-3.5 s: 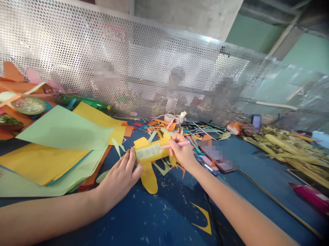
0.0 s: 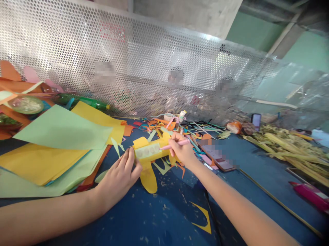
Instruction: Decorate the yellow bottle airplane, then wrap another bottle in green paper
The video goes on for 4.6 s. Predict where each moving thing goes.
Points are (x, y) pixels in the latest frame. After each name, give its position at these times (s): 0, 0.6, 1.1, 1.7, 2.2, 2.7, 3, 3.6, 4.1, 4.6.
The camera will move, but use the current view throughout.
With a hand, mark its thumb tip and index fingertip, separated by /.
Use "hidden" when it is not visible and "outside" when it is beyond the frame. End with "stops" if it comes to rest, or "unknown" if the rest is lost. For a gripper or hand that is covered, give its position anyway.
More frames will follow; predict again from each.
pink pen: (175, 145) (173, 146) (173, 146) (175, 145) (173, 146) (178, 140) (178, 137) (181, 142) (188, 148) (201, 160)
left hand: (132, 169)/(137, 161) (134, 168)/(138, 161) (134, 168)/(138, 161) (132, 169)/(137, 162) (132, 169)/(137, 162) (133, 170)/(136, 160) (137, 177)/(148, 168) (152, 232)/(153, 213) (163, 173)/(168, 166) (167, 147)/(165, 150)
right hand: (169, 140)/(174, 146) (165, 140)/(170, 146) (166, 142)/(171, 147) (168, 139)/(174, 146) (166, 141)/(171, 147) (172, 133)/(173, 138) (172, 132)/(170, 132) (172, 137)/(169, 143) (182, 142)/(180, 142) (193, 147)/(195, 158)

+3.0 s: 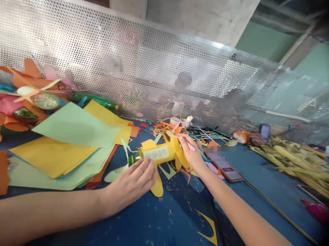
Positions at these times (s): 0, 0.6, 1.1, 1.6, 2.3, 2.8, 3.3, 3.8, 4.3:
yellow bottle airplane: (158, 154) (154, 156) (153, 154) stops
pink pen: (186, 142) (188, 147) (196, 154) (210, 167) (197, 167) (197, 168) (198, 164) (197, 163) (195, 164)
left hand: (145, 179)/(156, 171) (159, 235)/(160, 217) (171, 177)/(176, 171) (174, 151)/(172, 154) (175, 154)/(171, 157) (171, 146)/(175, 143) (170, 169)/(175, 158) (170, 174)/(178, 159) (168, 175)/(177, 162)
right hand: (181, 137)/(177, 137) (179, 142)/(176, 147) (190, 147)/(188, 147) (202, 154)/(204, 165) (188, 157)/(192, 167) (186, 157)/(185, 162) (188, 154)/(191, 159) (188, 153)/(191, 160) (184, 155)/(186, 161)

